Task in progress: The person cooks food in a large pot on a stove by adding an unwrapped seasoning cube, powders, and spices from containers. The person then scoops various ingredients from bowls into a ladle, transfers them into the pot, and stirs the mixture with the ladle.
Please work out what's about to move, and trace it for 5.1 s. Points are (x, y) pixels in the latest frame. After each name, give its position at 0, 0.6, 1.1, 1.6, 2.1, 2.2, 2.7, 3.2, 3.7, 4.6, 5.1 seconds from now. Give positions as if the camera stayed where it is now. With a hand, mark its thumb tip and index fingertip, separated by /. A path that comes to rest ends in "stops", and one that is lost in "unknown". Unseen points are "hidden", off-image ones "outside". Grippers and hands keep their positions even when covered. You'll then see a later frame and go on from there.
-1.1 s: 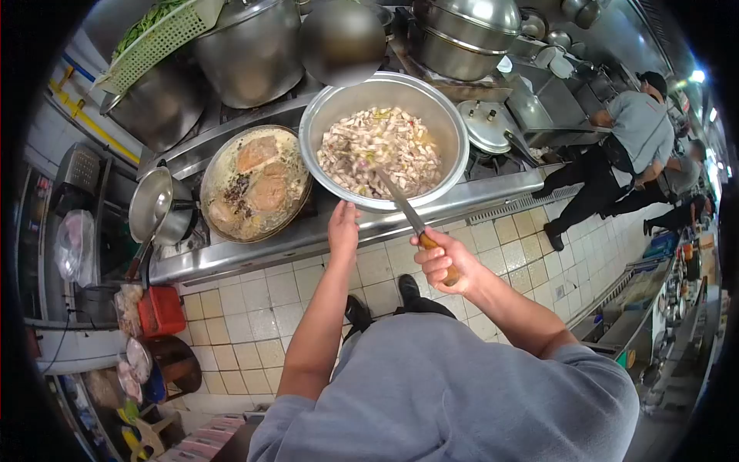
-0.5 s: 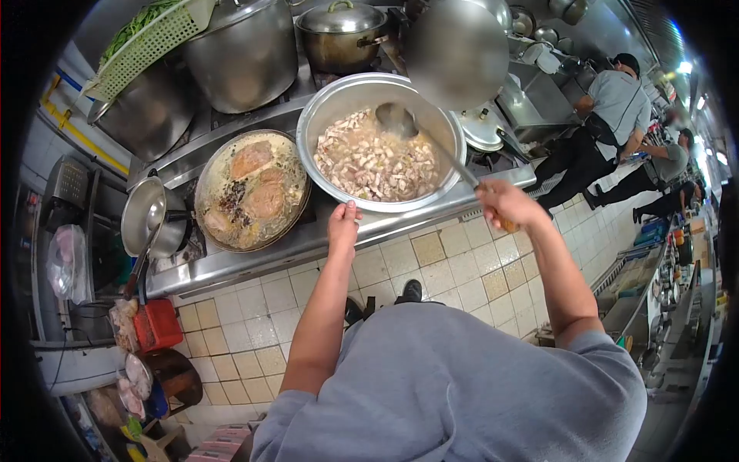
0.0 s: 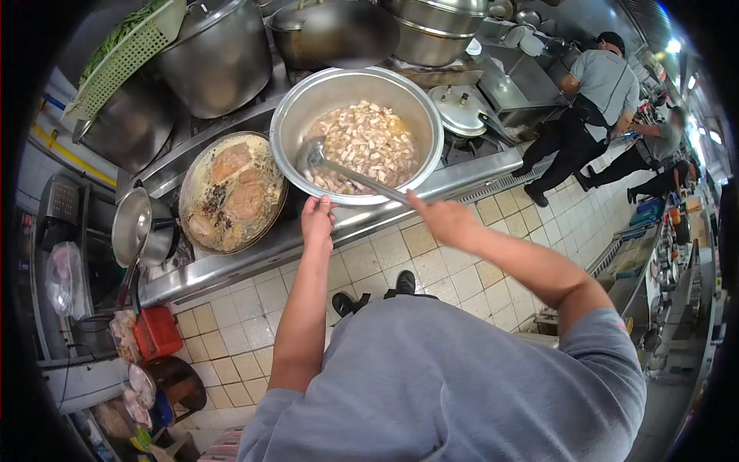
long metal ladle with wooden handle: (369, 184) (464, 172) (394, 132) (411, 167) (393, 194) (400, 195) (397, 133) (408, 149) (378, 175) (453, 176) (400, 181)
left hand: (326, 192)/(330, 197) (326, 191)/(332, 195) (338, 191)/(337, 195) (339, 192)/(335, 195) (325, 225)/(323, 226) (316, 259)/(314, 260) (316, 282)/(316, 285) (327, 191)/(332, 198) (325, 190)/(330, 197) (314, 320)/(316, 324) (301, 315)/(304, 318)
right hand: (438, 210)/(415, 188) (555, 204)/(534, 171) (464, 163)/(453, 143) (437, 201)/(441, 201) (431, 239)/(427, 243) (435, 254)/(432, 254) (419, 172)/(420, 171) (467, 189)/(459, 173) (446, 200)/(423, 180) (524, 209)/(514, 185) (469, 215)/(461, 193)

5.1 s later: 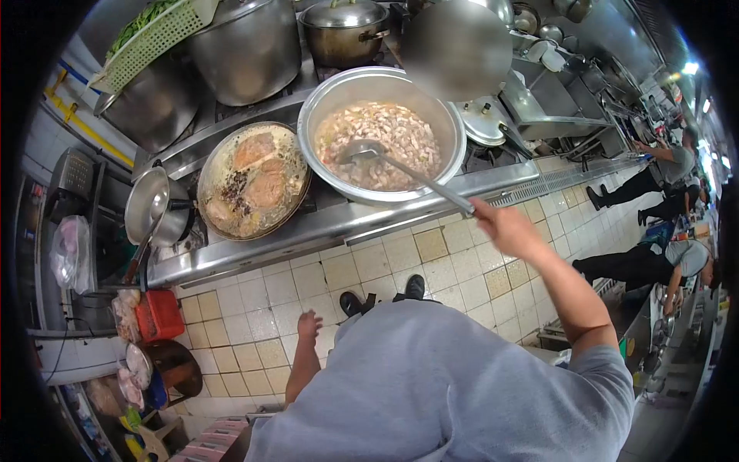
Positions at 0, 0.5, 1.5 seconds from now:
long metal ladle with wooden handle: (425, 181) (472, 158) (427, 163)
left hand: (312, 309)/(314, 311) (310, 337)/(311, 338) (308, 316)/(308, 319)
right hand: (488, 218)/(481, 197) (529, 184)/(521, 165) (472, 201)/(466, 185)

